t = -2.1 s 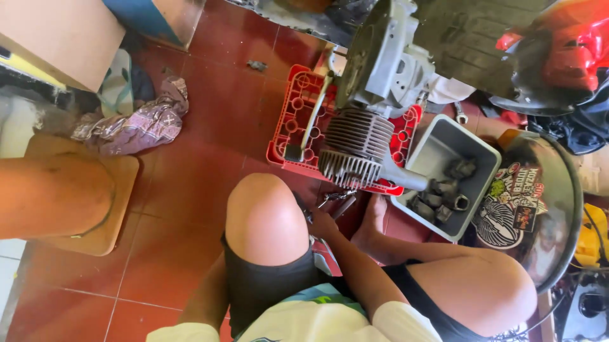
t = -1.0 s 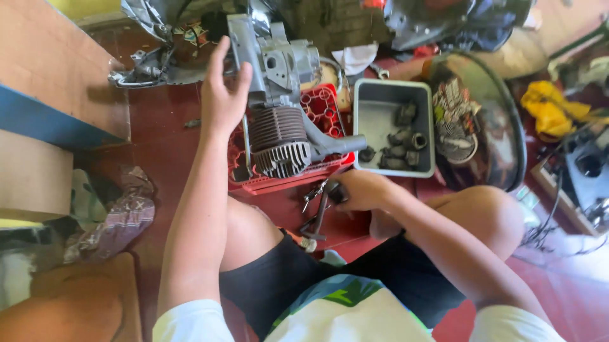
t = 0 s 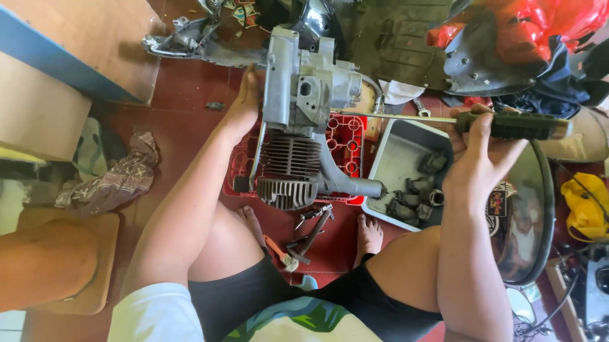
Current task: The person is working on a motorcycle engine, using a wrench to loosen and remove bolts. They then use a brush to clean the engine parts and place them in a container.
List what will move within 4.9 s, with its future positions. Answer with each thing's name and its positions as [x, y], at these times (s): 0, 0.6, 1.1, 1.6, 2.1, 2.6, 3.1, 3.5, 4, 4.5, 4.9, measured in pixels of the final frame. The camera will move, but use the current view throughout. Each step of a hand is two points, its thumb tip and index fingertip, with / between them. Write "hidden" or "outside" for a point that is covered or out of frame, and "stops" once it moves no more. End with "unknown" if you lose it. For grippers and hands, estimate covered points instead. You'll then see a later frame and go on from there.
long black-handled screwdriver: [485, 123] [448, 98] [469, 107] [441, 104] [409, 103] [393, 106] [433, 101] [497, 129] [521, 137] [515, 151] [533, 166]
left hand: [251, 73]/[251, 61] [262, 86]/[264, 89] [269, 124]/[271, 104] [265, 121]/[261, 115] [269, 122]/[267, 110] [264, 105]/[271, 110] [254, 131]/[250, 129] [243, 123]/[254, 117] [250, 124]/[250, 119] [260, 124]/[254, 119] [250, 127]/[245, 118]
right hand: [487, 114]/[505, 113] [454, 88]/[465, 92] [487, 97]/[501, 107] [467, 95]/[465, 100] [434, 93]/[429, 104] [409, 95]/[402, 101] [449, 94]/[438, 99] [518, 128]/[536, 123] [560, 144]/[573, 137] [549, 153]/[591, 148] [529, 160]/[577, 158]

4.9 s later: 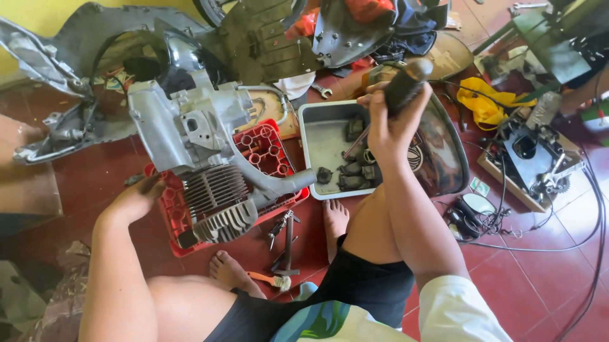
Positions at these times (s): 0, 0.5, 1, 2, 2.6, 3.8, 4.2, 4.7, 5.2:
long black-handled screwdriver: [400, 93] [329, 95] [309, 101] [207, 71] [150, 109] [324, 110] [370, 75] [320, 82] [292, 96]
left hand: [164, 180]/[158, 175] [157, 166]/[154, 152] [197, 145]/[167, 120] [180, 155]/[149, 113] [182, 159]/[148, 115] [177, 163]/[143, 119] [178, 163]/[144, 120] [181, 163]/[147, 120] [182, 164]/[149, 123]
right hand: [383, 91]/[409, 73] [311, 104]/[331, 76] [298, 108]/[316, 79] [204, 57]/[215, 24] [136, 110]/[143, 73] [336, 115]/[362, 65] [363, 70]/[376, 60] [307, 86]/[317, 70] [280, 101]/[291, 86]

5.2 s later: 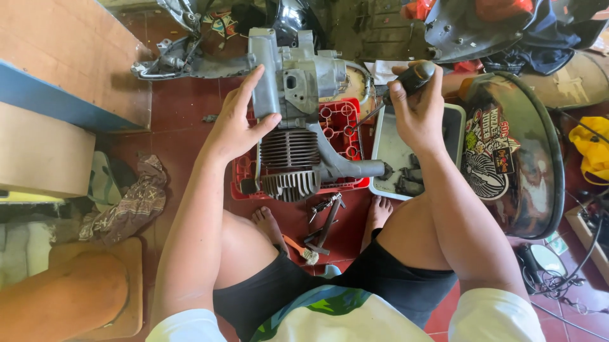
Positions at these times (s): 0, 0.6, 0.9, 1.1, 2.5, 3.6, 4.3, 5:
long black-handled screwdriver: [409, 81] [360, 119] [352, 124] [351, 123] [349, 119] [275, 198] [128, 131] [231, 158]
red plastic crate: [324, 147] [324, 147] [324, 147] [324, 147] [324, 147] [324, 147] [280, 147] [289, 139]
left hand: [276, 118]/[261, 69] [275, 119]/[260, 70] [275, 121]/[260, 70] [275, 121]/[259, 70] [275, 128]/[250, 76] [313, 230]/[314, 212] [146, 116]/[157, 120] [244, 164]/[235, 167]
right hand: [395, 82]/[411, 70] [356, 131]/[359, 115] [358, 131]/[354, 119] [355, 130]/[353, 116] [349, 126]/[358, 118] [394, 147]/[389, 145] [331, 140]/[344, 135] [334, 145]/[357, 143]

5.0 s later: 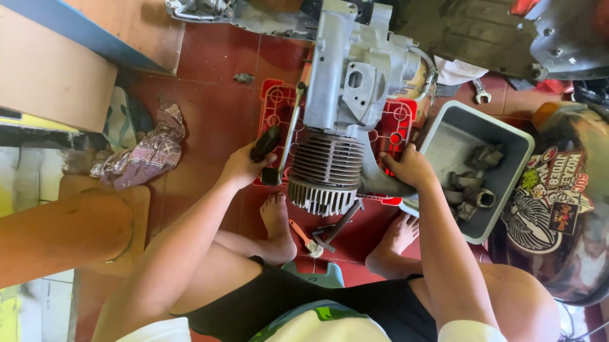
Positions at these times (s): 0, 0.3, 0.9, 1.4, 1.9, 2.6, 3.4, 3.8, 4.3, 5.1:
long black-handled screwdriver: [265, 145] [251, 141] [215, 132] [188, 120] [173, 140] [118, 213] [232, 219] [251, 192] [327, 201] [307, 201]
gray engine with finned cylinder: [343, 109] [321, 104] [267, 91] [237, 80] [239, 87] stops
red plastic crate: [335, 143] [326, 138] [303, 133] [284, 127] [291, 123] stops
gray plastic tub of parts: [468, 173] [468, 173] [468, 173] [468, 173] [468, 173] [460, 181] [424, 160] [430, 166] [427, 172] [405, 169]
left hand: [278, 156]/[266, 155] [269, 155]/[256, 156] [229, 145]/[222, 140] [204, 143]/[197, 131] [98, 123]/[108, 121] [82, 223]/[129, 200] [291, 189]/[276, 175] [315, 174]/[310, 160] [356, 209]/[359, 200] [353, 208]/[358, 190]
right hand: [380, 154]/[405, 156] [367, 151]/[392, 152] [330, 140]/[354, 138] [313, 131]/[332, 130] [386, 149]/[417, 136] [405, 207]/[412, 207] [415, 224]/[408, 208] [400, 205]/[406, 199] [350, 151]/[363, 149] [446, 181]/[472, 185]

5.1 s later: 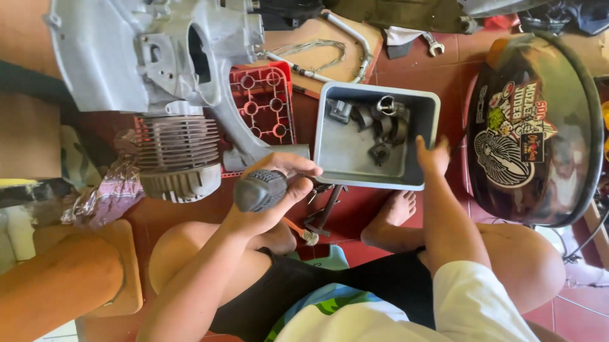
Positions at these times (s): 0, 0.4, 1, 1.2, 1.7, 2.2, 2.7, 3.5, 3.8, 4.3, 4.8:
long black-handled screwdriver: [264, 189] [278, 183] [328, 172] [330, 197] [268, 214] [223, 206] [238, 213] [338, 152] [364, 161] [368, 162] [384, 219]
hammer: [324, 211] [324, 211] [324, 211] [324, 211] [332, 213] [311, 221] [338, 206] [399, 178] [424, 131] [402, 131] [451, 131]
left hand: [311, 185]/[312, 165] [329, 180]/[330, 159] [372, 177]/[368, 151] [379, 185]/[371, 157] [322, 200]/[312, 176] [282, 191]/[276, 167] [301, 197]/[293, 172] [377, 160]/[365, 162] [392, 161]/[386, 154] [383, 164]/[381, 154] [397, 236]/[386, 218]
right hand: [417, 138]/[442, 136] [414, 149]/[420, 149] [400, 120]/[403, 112] [355, 182]/[357, 175] [333, 212]/[335, 214] [308, 234]/[315, 216] [334, 207]/[336, 204] [410, 192]/[416, 184] [432, 152]/[439, 146] [396, 145]/[399, 155] [448, 155]/[448, 152]

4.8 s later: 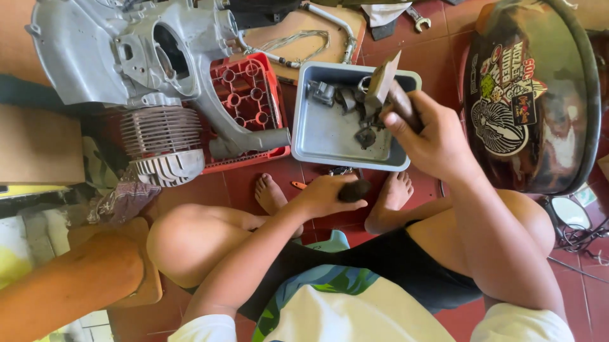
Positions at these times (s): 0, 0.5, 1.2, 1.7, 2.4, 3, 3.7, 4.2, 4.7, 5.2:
long black-handled screwdriver: [352, 191] [335, 188] stops
hammer: hidden hidden outside outside hidden [324, 165] hidden hidden hidden hidden
worn metal piston: [364, 87] [364, 87] [364, 87] [357, 91] [335, 100] [290, 115] [270, 105] [298, 109] [297, 113] [245, 102]
left hand: [365, 206]/[357, 192] [341, 188]/[347, 183] [378, 110]/[365, 90] [373, 103]/[371, 81] [347, 122]/[336, 59] [307, 134]/[278, 75] [290, 112]/[242, 55] [323, 122]/[273, 63] [322, 128]/[272, 69] [269, 111]/[209, 56]
right hand: [392, 117]/[395, 115] [447, 79]/[443, 83] [489, 39]/[467, 36] [453, 52]/[453, 41] [440, 70]/[434, 60] [397, 107]/[391, 101] [369, 128]/[353, 126] [351, 160]/[350, 133] [346, 159]/[346, 131] [358, 141]/[347, 138]

